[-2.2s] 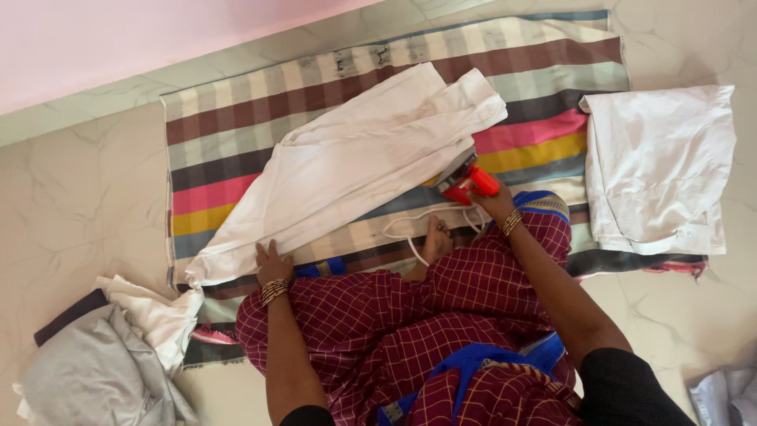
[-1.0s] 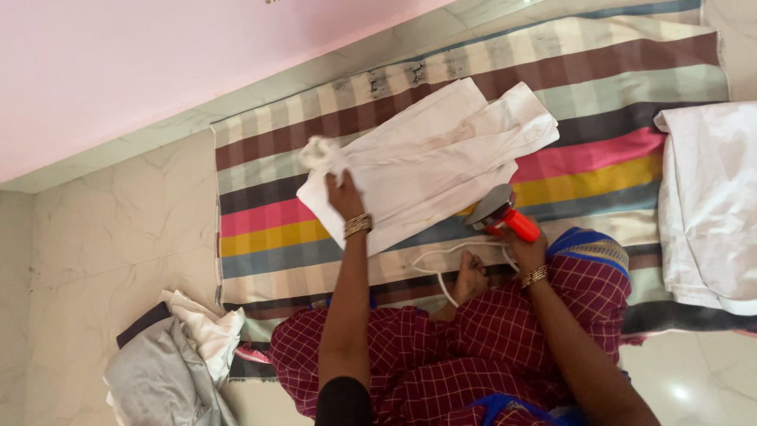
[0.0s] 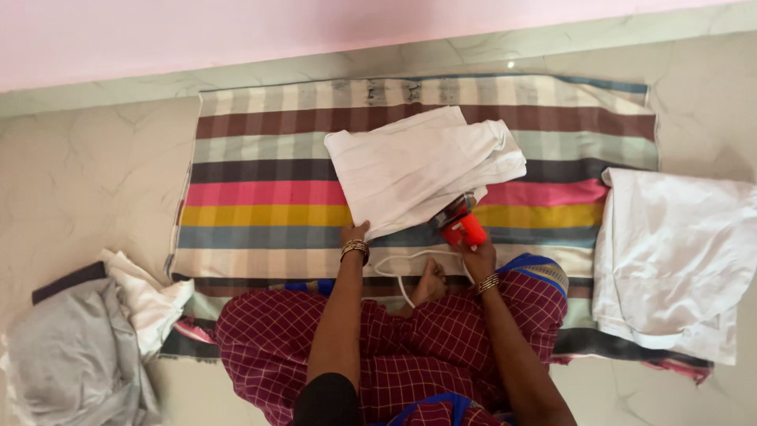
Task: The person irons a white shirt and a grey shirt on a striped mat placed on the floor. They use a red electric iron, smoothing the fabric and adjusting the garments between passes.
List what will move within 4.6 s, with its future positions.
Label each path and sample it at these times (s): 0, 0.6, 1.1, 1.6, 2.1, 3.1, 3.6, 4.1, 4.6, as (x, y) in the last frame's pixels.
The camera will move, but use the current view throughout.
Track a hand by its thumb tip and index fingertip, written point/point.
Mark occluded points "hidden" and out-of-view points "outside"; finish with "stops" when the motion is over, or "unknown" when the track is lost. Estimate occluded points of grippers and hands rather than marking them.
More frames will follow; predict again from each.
red electric iron: (459, 221) (381, 209) (366, 192) (351, 161) (444, 185) (435, 162) (466, 150) (393, 177) (442, 147)
white shirt: (420, 168) (405, 164) stops
left hand: (370, 218)/(364, 220) (378, 244)/(367, 220) (374, 243)/(365, 223) (372, 244)/(361, 223) (369, 246)/(360, 225) (360, 244)/(353, 223) (363, 247)/(357, 224) stops
right hand: (460, 238)/(472, 226) (384, 206)/(391, 188) (369, 185)/(373, 162) (350, 151)/(354, 126) (444, 178)/(458, 152) (434, 154)/(447, 129) (466, 141)/(481, 119) (380, 172)/(378, 147) (441, 134)/(451, 109)

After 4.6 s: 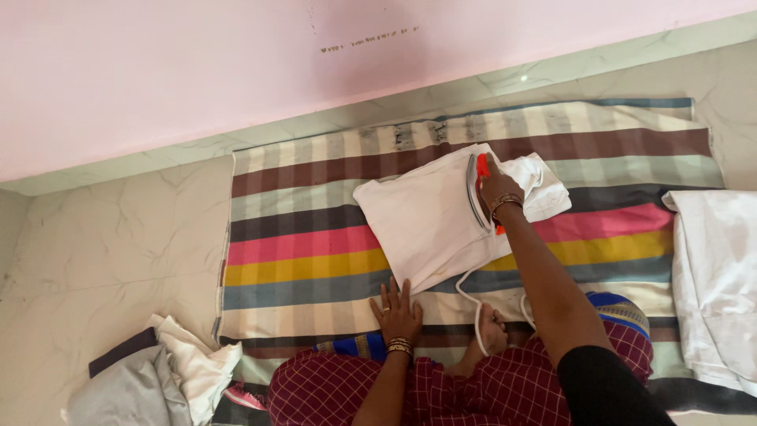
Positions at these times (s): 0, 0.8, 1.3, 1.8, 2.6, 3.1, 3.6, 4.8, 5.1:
red electric iron: (485, 191) (512, 222) (470, 235) (455, 221) (456, 278) (429, 266) (410, 242) (468, 212) (485, 193)
left hand: (415, 302)/(405, 279) (422, 305)/(412, 282) (428, 304)/(417, 280) (427, 304)/(416, 280) (429, 305)/(418, 289) (428, 304)/(418, 291) (430, 305)/(421, 292) (425, 298)/(414, 284) (424, 299)/(413, 285)
right hand: (483, 178)/(490, 152) (510, 212)/(517, 185) (478, 229)/(474, 199) (454, 213)/(445, 187) (469, 275)/(444, 258) (439, 263)/(421, 240) (415, 235)/(402, 209) (469, 200)/(473, 172) (484, 181)/(494, 156)

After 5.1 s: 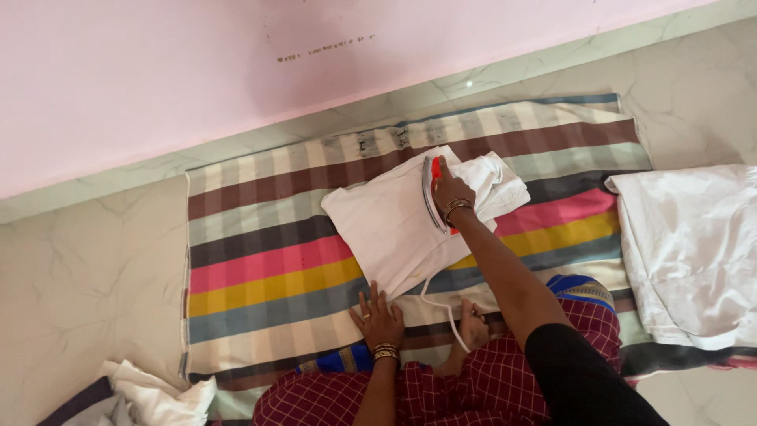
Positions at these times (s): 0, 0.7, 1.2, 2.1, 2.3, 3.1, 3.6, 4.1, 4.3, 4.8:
red electric iron: (439, 192) (478, 197) (504, 235) (511, 223) (512, 223) (509, 222) (511, 213) (443, 252) (408, 260) (371, 257)
white shirt: (412, 215) (412, 215) (412, 215) (443, 187) (415, 178) (347, 222) (387, 231) stops
left hand: (394, 305)/(382, 292) (393, 307)/(383, 295) (390, 296)/(379, 285) (375, 188)/(370, 183) (339, 165)/(330, 157) (400, 176)/(365, 161) (383, 306)/(373, 287) (390, 296)/(374, 277) (388, 295)/(373, 279) (389, 297)/(379, 286)
right hand: (437, 181)/(443, 155) (475, 188)/(481, 162) (503, 226)/(510, 200) (508, 239)/(518, 234) (509, 241)/(516, 234) (508, 241)/(514, 236) (511, 226)/(524, 223) (440, 254)/(447, 238) (401, 260)/(405, 242) (363, 250)/(367, 241)

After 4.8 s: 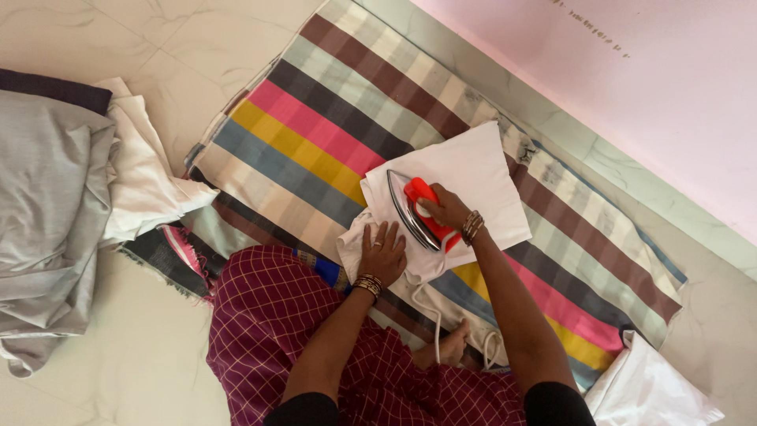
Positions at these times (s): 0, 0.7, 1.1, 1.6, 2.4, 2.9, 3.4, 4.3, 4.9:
red electric iron: (418, 211) (456, 269) (452, 238) (439, 198) (470, 180) (495, 234) (498, 246) (485, 268) (484, 280)
left hand: (401, 253)/(401, 237) (402, 250)/(401, 236) (405, 260)/(413, 241) (401, 257)/(409, 237) (401, 255)/(412, 239) (399, 258)/(409, 240) (395, 263)/(406, 245) (411, 274)/(410, 257) (403, 299)/(401, 297)
right hand: (420, 200)/(424, 194) (458, 260)/(464, 255) (453, 221)/(461, 223) (442, 174)/(449, 182) (481, 153)/(484, 167) (513, 212)/(513, 226) (511, 220)/(519, 233) (494, 244)/(500, 252) (485, 272)/(494, 261)

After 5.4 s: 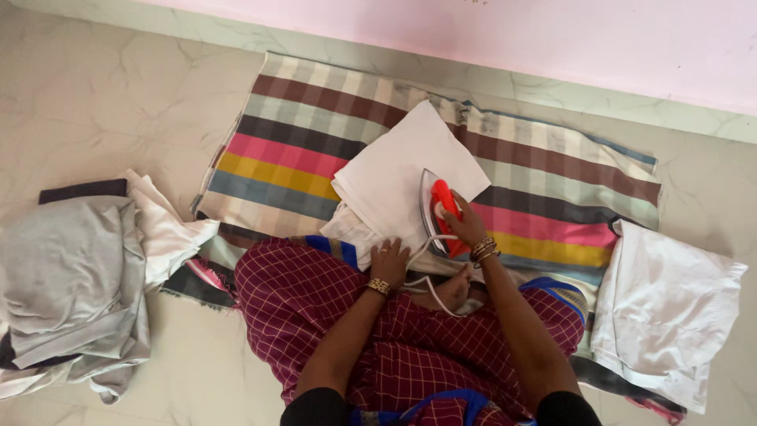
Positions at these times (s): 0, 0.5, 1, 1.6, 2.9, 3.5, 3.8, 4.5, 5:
red electric iron: (441, 213) (396, 202) (406, 194) (410, 180) (429, 127) (467, 186) (456, 153) (457, 211) (426, 162)
left hand: (403, 261)/(408, 248) (409, 272)/(413, 256) (411, 290)/(410, 261) (395, 204)/(390, 183) (389, 206)/(382, 186) (390, 207)/(383, 186) (388, 206)/(382, 185) (400, 240)/(401, 218) (401, 238)/(400, 217)
right hand: (446, 215)/(453, 194) (399, 190)/(398, 170) (409, 186)/(417, 166) (412, 175)/(422, 156) (431, 117)/(440, 99) (474, 182)/(482, 161) (461, 146)/(469, 126) (462, 209)/(462, 184) (430, 153)/(430, 132)

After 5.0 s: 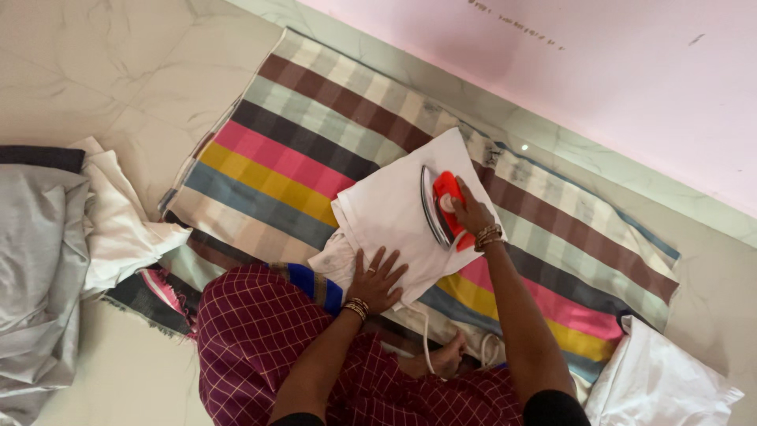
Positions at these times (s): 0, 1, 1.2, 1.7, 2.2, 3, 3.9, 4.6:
red electric iron: (446, 208) (435, 259) (427, 258) (389, 225) (403, 283) (453, 266) (406, 236) (435, 215)
left hand: (400, 289)/(405, 265) (385, 292)/(386, 276) (378, 281)/(374, 262) (377, 285)/(371, 254) (375, 275)/(368, 249) (381, 281)/(378, 253) (387, 280)/(383, 253) (387, 279)/(382, 254)
right hand: (454, 201)/(459, 177) (445, 252)/(450, 227) (435, 255)/(439, 230) (396, 217)/(396, 191) (410, 282)/(409, 252) (455, 262)/(472, 242) (406, 230)/(415, 206) (438, 207)/(452, 185)

